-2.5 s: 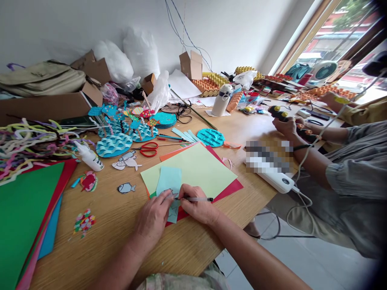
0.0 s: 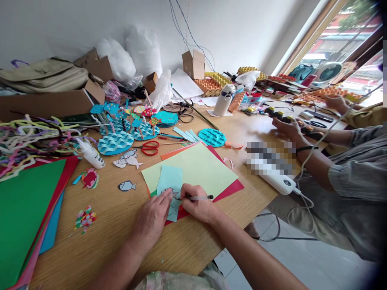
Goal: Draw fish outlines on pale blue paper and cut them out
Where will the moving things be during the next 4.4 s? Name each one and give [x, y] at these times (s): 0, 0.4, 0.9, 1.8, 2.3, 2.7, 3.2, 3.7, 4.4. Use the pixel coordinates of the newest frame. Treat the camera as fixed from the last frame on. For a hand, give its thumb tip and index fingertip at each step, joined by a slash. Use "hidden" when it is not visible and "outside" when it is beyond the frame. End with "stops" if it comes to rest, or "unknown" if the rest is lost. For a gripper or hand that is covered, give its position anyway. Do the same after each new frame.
right hand: [188, 201]/[183, 200] [188, 200]/[185, 199] [186, 200]/[182, 199] [178, 193]/[174, 193] [184, 199]/[181, 199] stops

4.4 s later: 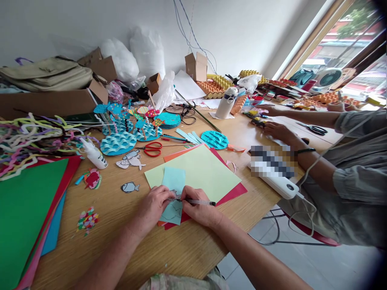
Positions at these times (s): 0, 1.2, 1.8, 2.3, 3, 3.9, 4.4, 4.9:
right hand: [186, 203]/[183, 203] [182, 206]/[179, 205] [186, 204]/[183, 204] [184, 205]/[182, 205] [182, 206]/[179, 206] [181, 206]/[178, 206] [180, 206]/[175, 205] [180, 204]/[176, 204]

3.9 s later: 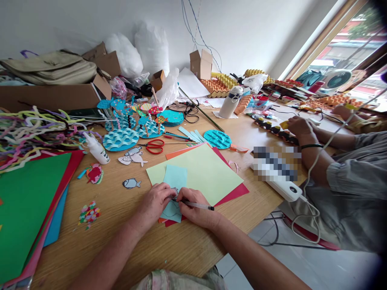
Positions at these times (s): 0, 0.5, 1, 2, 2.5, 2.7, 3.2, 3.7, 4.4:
pen with black cap: [195, 205] [193, 201] [192, 199] [190, 196] [189, 196] [189, 196] [193, 193] [189, 195] [190, 194]

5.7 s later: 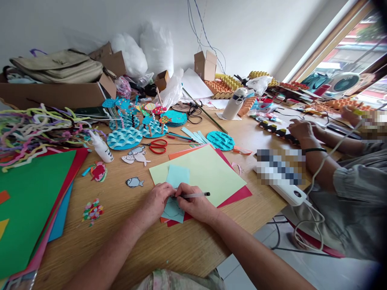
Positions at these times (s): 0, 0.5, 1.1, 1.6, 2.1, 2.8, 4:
pen with black cap: [192, 196] [198, 199] [195, 198] [195, 197] [189, 184] [186, 182] [189, 195]
left hand: [174, 193]/[179, 199] [168, 194]/[176, 195] [177, 220]/[186, 209] [181, 217]/[185, 199] [178, 216]/[186, 199] [178, 217]/[187, 199] [163, 202]/[173, 191]
right hand: [182, 200]/[179, 200] [184, 191]/[179, 192] [182, 191]/[177, 193] [181, 191]/[177, 193] [177, 193]/[175, 194] [178, 194]/[176, 194] [185, 200]/[177, 187]

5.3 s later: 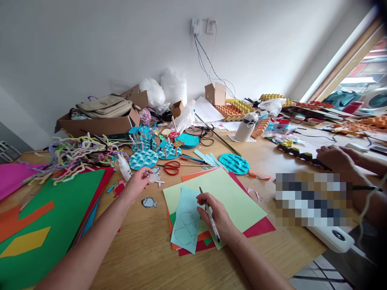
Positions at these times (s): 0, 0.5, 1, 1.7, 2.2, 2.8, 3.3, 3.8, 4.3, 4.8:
pen with black cap: [209, 214] [208, 214] [222, 220] [202, 201] [199, 199] [198, 201] [197, 204] [203, 198] [218, 202] [210, 216]
pale blue paper strip: [186, 220] [186, 220] [186, 220] [187, 219] [187, 218] [190, 224] [190, 224] [193, 210] [188, 210] [186, 208]
left hand: [155, 177]/[153, 174] [151, 172]/[155, 167] [159, 226]/[177, 218] [160, 253]/[178, 234] [167, 242]/[177, 224] [173, 211]/[180, 195] [189, 194]/[188, 188] [178, 187]/[178, 187] [169, 218]/[182, 219] [174, 229]/[187, 221]
right hand: [201, 209]/[198, 202] [200, 208]/[197, 203] [210, 210]/[207, 206] [201, 199]/[197, 190] [202, 197]/[195, 189] [198, 199]/[193, 190] [198, 199]/[192, 194] [198, 195]/[198, 188] [200, 194]/[196, 198] [198, 213]/[196, 213]

